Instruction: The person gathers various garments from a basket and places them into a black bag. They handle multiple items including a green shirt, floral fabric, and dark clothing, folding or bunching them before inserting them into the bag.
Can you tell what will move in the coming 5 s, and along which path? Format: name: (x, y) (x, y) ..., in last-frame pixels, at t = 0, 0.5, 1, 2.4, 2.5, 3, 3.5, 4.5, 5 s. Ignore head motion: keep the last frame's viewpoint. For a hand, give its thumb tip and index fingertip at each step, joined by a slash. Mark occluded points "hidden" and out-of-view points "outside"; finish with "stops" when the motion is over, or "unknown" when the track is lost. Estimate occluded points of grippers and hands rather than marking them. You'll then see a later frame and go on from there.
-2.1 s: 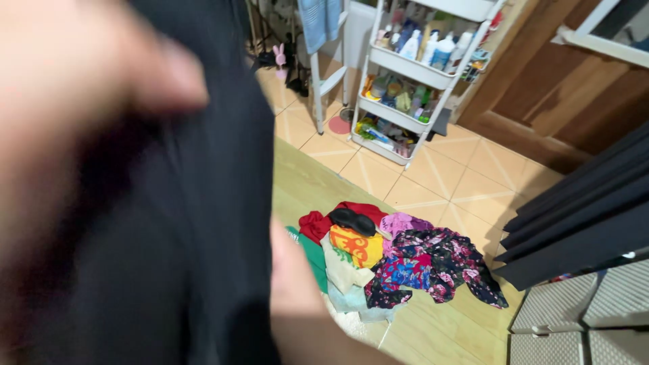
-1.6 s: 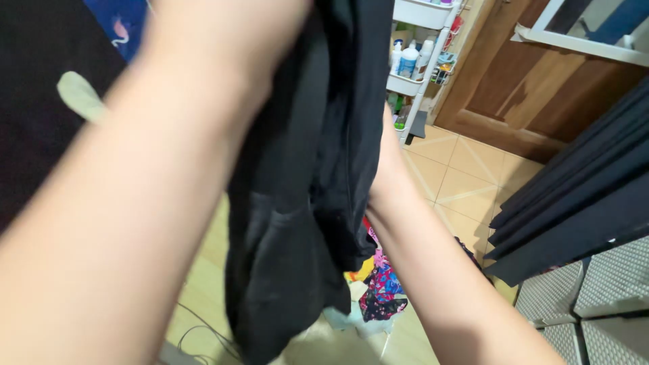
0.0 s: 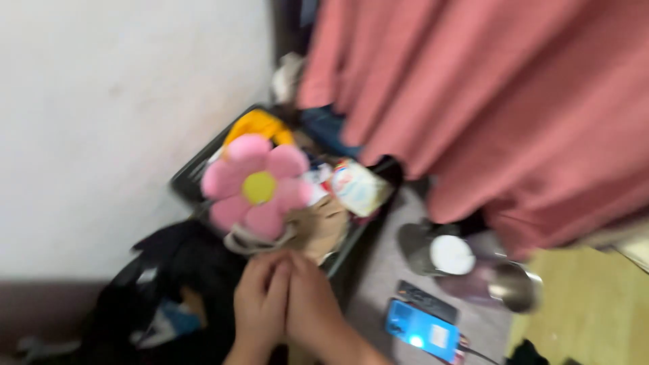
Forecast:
black bag: (167, 299) (167, 299) (167, 299) (187, 274) (184, 273) (182, 286) (172, 290) (163, 292) (79, 340)
left hand: (284, 268)/(283, 256) (184, 238)/(185, 235) (200, 283)/(169, 275) (178, 259)/(169, 248) (180, 274)/(182, 254) (227, 304)/(215, 301) (167, 336)/(157, 348) (163, 302)/(168, 308) (86, 357)/(106, 364)
right hand: (276, 283)/(272, 268) (179, 251)/(181, 250) (208, 298)/(214, 257) (242, 279)/(228, 265) (239, 281)/(227, 266) (228, 284)/(216, 279) (234, 281)/(228, 277) (184, 319)/(185, 320) outside

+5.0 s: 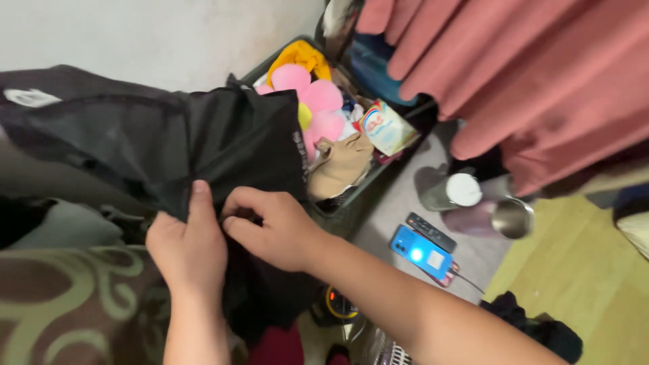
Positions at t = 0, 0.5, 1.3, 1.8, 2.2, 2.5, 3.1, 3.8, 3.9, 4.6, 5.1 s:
black bag: (203, 167) (487, 331) hidden hidden hidden hidden hidden outside outside outside (611, 364)
left hand: (202, 184)/(209, 199) (472, 236)/(435, 258) unknown
right hand: (231, 225)/(229, 220) outside unknown

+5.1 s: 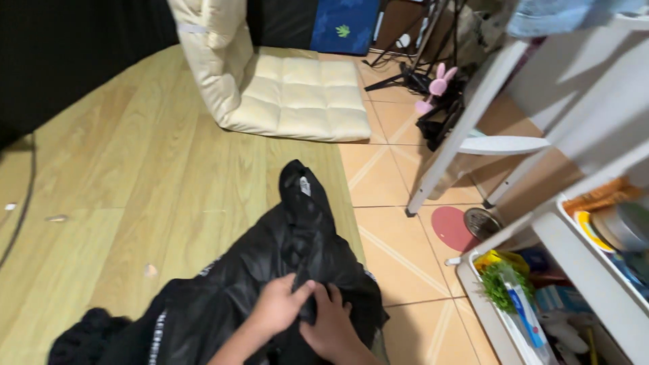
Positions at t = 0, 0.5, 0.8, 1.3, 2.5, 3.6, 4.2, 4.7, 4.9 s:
black bag: (289, 269) (294, 306) (285, 321) (282, 361) (298, 341) outside outside (389, 344) (392, 346)
left hand: (311, 284)/(306, 288) (331, 310)/(311, 285) (255, 293)/(244, 275) (240, 277)/(236, 264) (288, 223)/(301, 214) (346, 272)/(344, 266) (307, 276)/(303, 269) (317, 287)/(312, 278) (318, 291)/(312, 280)
right hand: (302, 324)/(315, 283) (327, 335)/(330, 293) (352, 340)/(339, 305) outside/(295, 341) (362, 320)/(368, 323) outside outside outside outside

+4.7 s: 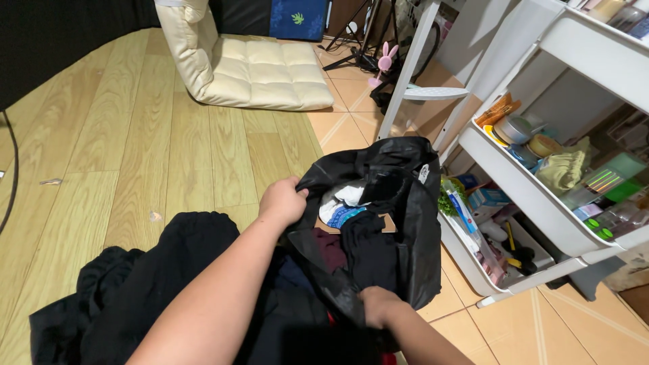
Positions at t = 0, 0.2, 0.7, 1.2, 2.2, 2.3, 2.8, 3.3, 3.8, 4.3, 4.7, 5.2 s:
navy blue garment: (289, 272) (289, 272) (289, 272) (289, 272) (289, 272) (289, 272) (289, 272) (289, 272) (289, 272) (289, 272) (273, 260) (260, 258)
black bag: (365, 223) (367, 225) (369, 222) (367, 228) (375, 209) (372, 207) (373, 215) (376, 216) (367, 224) (365, 228) (368, 234) (372, 233)
flat black mesh pouch: (385, 188) (385, 188) (385, 188) (385, 188) (385, 188) (385, 188) (409, 186) (284, 124) (117, 216) (114, 240) stops
left hand: (307, 191)/(301, 188) (308, 193)/(302, 189) (319, 197)/(310, 193) (309, 200)/(315, 194) (338, 167)/(326, 177) (339, 165)/(327, 175) (339, 171)/(327, 176) (301, 146)/(298, 144) (126, 190)/(114, 209) (273, 269)/(267, 230) (274, 241)/(270, 240) (308, 215)/(297, 194)
right hand: (365, 316)/(358, 305) (367, 315)/(361, 306) (370, 318)/(361, 309) (370, 227)/(376, 217) (375, 239)/(372, 226) (379, 229)/(381, 220) (406, 197)/(411, 195) (300, 181)/(300, 150) (334, 217)/(386, 192) (326, 239)/(340, 210) (362, 262)/(368, 239) (354, 261)/(362, 236)

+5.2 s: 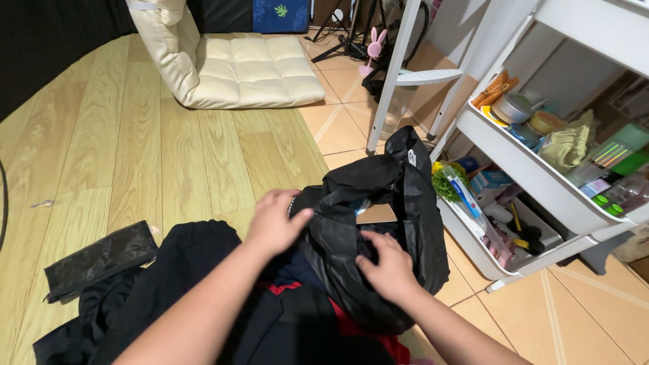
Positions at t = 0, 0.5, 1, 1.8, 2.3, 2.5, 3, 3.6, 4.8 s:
black bag: (375, 228) (369, 227) (376, 244) (401, 214) (425, 226) (382, 251) (378, 230) (383, 234) (370, 232)
pink garment: hidden hidden outside (400, 295) (359, 239) (359, 154) (374, 217) (385, 211) (377, 230)
left hand: (309, 215)/(296, 195) (316, 285)/(324, 253) (303, 273)/(323, 258) (288, 277)/(306, 262) (354, 211)/(353, 197) (356, 150)/(353, 139) (362, 232)/(358, 216) (390, 239)/(379, 201) (292, 199)/(297, 185)
right hand: (360, 258)/(366, 232) (376, 299)/(381, 289) outside/(372, 345) (391, 243)/(406, 231) (385, 187)/(377, 180) (398, 233)/(408, 206) (418, 224)/(411, 217) (400, 242)/(392, 216) outside/(393, 340)

